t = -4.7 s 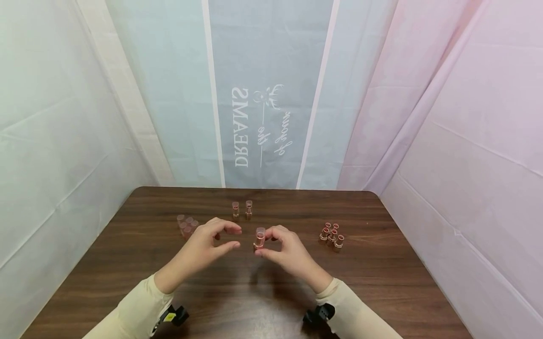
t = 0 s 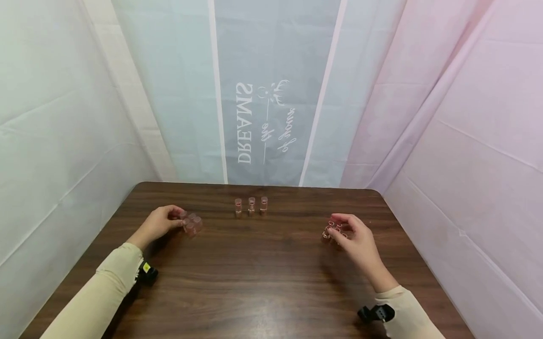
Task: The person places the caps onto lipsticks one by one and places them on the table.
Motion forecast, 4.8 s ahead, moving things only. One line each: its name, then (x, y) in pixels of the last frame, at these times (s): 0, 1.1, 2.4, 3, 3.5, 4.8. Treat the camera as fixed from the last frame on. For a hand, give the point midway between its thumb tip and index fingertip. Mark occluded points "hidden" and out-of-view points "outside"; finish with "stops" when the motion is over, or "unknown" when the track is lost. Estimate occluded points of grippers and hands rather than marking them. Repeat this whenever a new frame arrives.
rose-gold lipstick: hidden (342, 241) (345, 205) (287, 199) (258, 220) (252, 216)
clear pink lipstick cap: (184, 218) (180, 203) (213, 214) (227, 222) (236, 212) (251, 207)
left hand: (186, 219) (184, 207) (219, 223) (234, 231) (243, 218) (256, 215)
right hand: (335, 226) (348, 247) (347, 214) (289, 210) (261, 228) (253, 224)

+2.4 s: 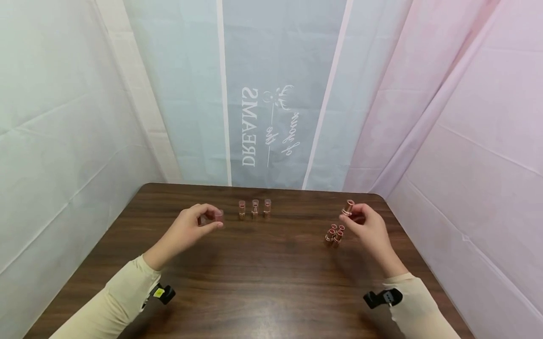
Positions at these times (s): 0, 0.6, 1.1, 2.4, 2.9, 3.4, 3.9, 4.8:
rose-gold lipstick: (348, 208) (290, 201) (262, 221) (256, 217) (260, 214) (263, 211) (276, 198) (278, 206)
clear pink lipstick cap: (218, 215) (232, 223) (241, 213) (255, 208) (259, 207) (263, 203) (278, 192) (279, 198)
left hand: (224, 223) (238, 231) (247, 218) (261, 216) (263, 214) (260, 213) (233, 219) (216, 229)
right hand: (349, 216) (292, 211) (264, 229) (257, 225) (260, 222) (263, 219) (277, 203) (281, 209)

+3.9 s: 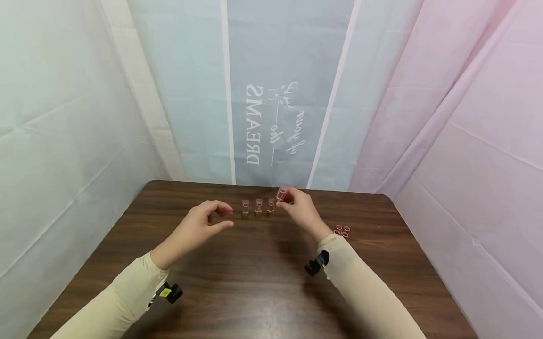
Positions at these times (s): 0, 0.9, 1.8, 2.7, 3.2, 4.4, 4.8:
left hand: (235, 220) (219, 229) (210, 224) (209, 227) (212, 232) (194, 223) (198, 226)
right hand: (281, 203) (285, 209) (285, 214) (295, 195) (305, 215) (321, 230) (335, 228)

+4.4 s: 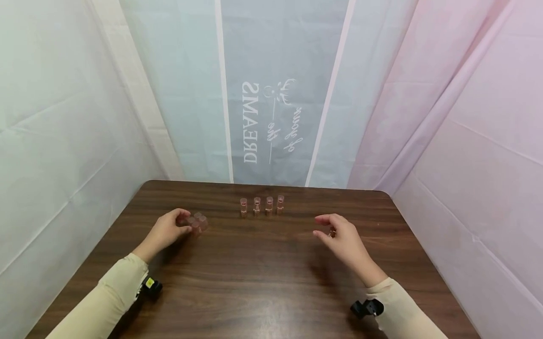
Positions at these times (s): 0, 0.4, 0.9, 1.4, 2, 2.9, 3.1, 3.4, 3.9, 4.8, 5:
rose-gold lipstick: (345, 228) (345, 228) (345, 228) (345, 228) (344, 227) (333, 196) (315, 197) (290, 208) (268, 228) (255, 231) (254, 230)
clear pink lipstick cap: (190, 221) (192, 221) (189, 222) (184, 218) (195, 218) (206, 224) (210, 225) (217, 227) (230, 220) (252, 215) (253, 216)
left hand: (191, 222) (195, 225) (191, 226) (188, 222) (200, 224) (214, 230) (218, 232) (224, 235) (236, 228) (257, 220) (258, 222)
right hand: (319, 228) (333, 225) (351, 224) (350, 232) (347, 236) (335, 205) (317, 207) (294, 218) (272, 236) (257, 237) (256, 235)

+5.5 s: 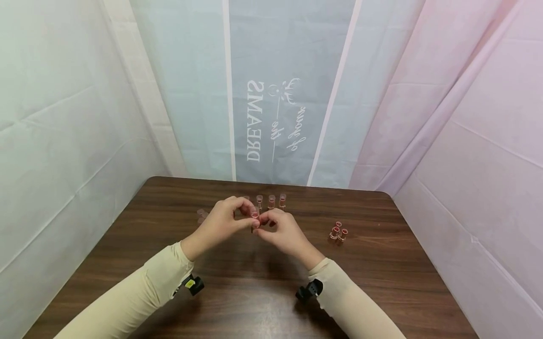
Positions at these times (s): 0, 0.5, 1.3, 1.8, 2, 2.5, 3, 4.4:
rose-gold lipstick: (255, 223) (253, 224) (253, 212) (250, 213) (249, 215) stops
left hand: (260, 220) (258, 222) (240, 228) (224, 231) (221, 231) (215, 231) (209, 228) (201, 225)
right hand: (258, 230) (256, 231) (256, 220) (251, 219) (250, 222) (249, 222) (249, 224) (293, 219)

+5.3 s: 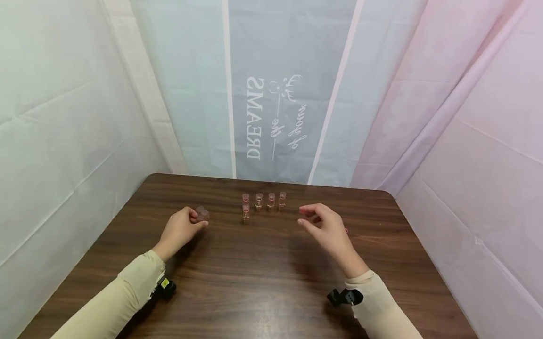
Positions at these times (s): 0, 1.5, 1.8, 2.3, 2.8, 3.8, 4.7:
rose-gold lipstick: hidden (343, 235) (343, 234) (360, 214) (312, 198) (262, 216) (257, 224)
clear pink lipstick cap: (202, 218) (221, 228) (223, 227) (225, 228) (231, 229) (240, 218) (255, 205)
left hand: (203, 222) (227, 235) (229, 234) (231, 234) (237, 236) (246, 223) (260, 209)
right hand: (304, 217) (346, 242) (346, 243) (363, 221) (313, 206) (264, 226) (259, 231)

